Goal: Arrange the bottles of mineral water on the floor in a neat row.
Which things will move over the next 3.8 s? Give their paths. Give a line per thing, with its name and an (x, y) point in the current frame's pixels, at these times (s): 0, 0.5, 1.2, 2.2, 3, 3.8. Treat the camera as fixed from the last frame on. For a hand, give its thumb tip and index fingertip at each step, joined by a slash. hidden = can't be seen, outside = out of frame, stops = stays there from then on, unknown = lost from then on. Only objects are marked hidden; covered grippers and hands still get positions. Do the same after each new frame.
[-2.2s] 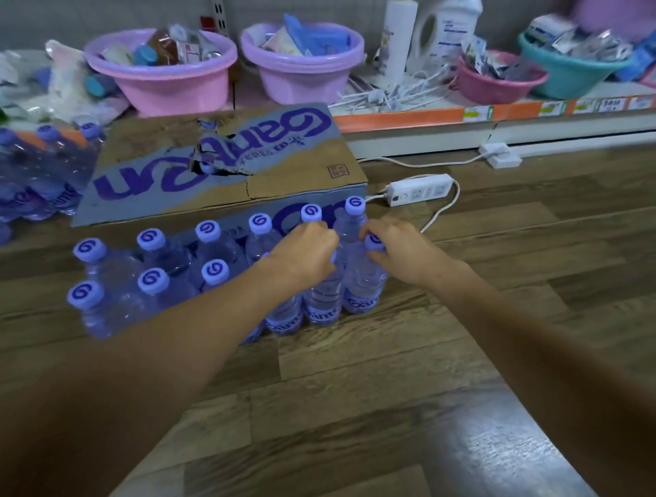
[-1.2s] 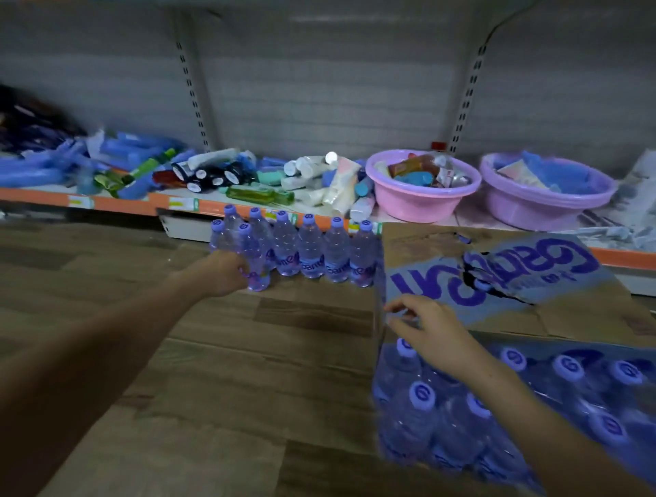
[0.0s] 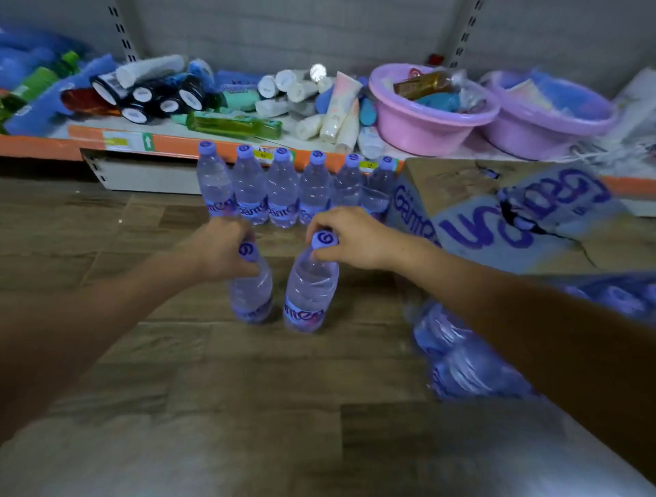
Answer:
clear water bottle with blue cap: (251, 285) (432, 450) (521, 448) (497, 431) (493, 431) (492, 434)
clear water bottle with blue cap: (312, 284) (516, 419) (552, 423) (536, 423) (535, 427) (542, 423)
left hand: (254, 264)/(248, 243) (492, 458)/(439, 397) (565, 443)/(549, 417) (537, 429)/(529, 407) (541, 434)/(533, 411) (401, 221)/(378, 206)
right hand: (312, 253)/(308, 243) (583, 410)/(569, 388) (603, 422)/(580, 399) (583, 429)/(564, 403) (590, 428)/(562, 389) (590, 240)/(561, 229)

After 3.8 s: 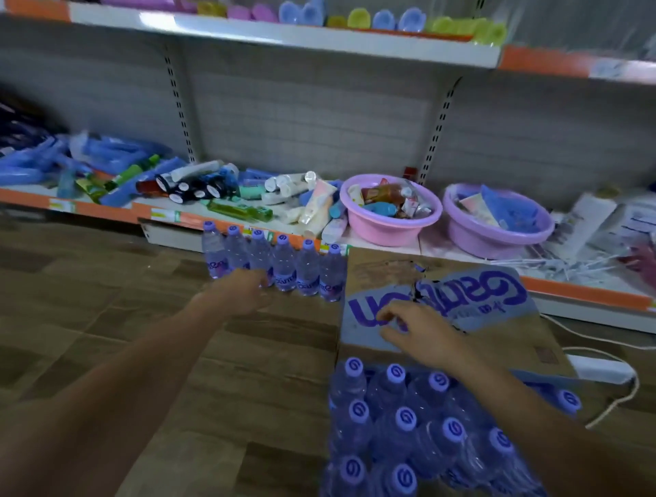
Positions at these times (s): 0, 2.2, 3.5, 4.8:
clear water bottle with blue cap: (308, 268) outside (416, 487) hidden
clear water bottle with blue cap: (332, 274) outside outside hidden
left hand: (270, 297)/(266, 285) outside outside/(460, 480) (250, 242)/(254, 228)
right hand: (377, 327)/(375, 318) outside outside/(481, 476) (274, 259)/(276, 241)

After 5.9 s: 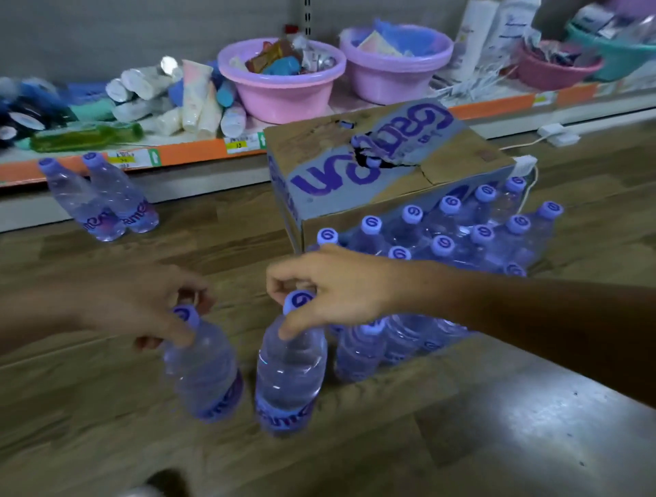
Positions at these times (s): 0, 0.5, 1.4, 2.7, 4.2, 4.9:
clear water bottle with blue cap: (297, 259) (606, 361) (532, 295) hidden (532, 289) (532, 289)
clear water bottle with blue cap: (290, 367) outside (552, 279) hidden (559, 275) (559, 275)
clear water bottle with blue cap: (82, 201) (82, 201) (82, 201) (82, 201) (370, 483) (381, 393)
clear water bottle with blue cap: (122, 195) (122, 195) (122, 195) (122, 195) (486, 435) (429, 371)
right hand: (275, 329)/(289, 304) outside (581, 256)/(563, 243) (154, 232)/(162, 223) (532, 442)/(507, 426) (459, 375)/(434, 354)

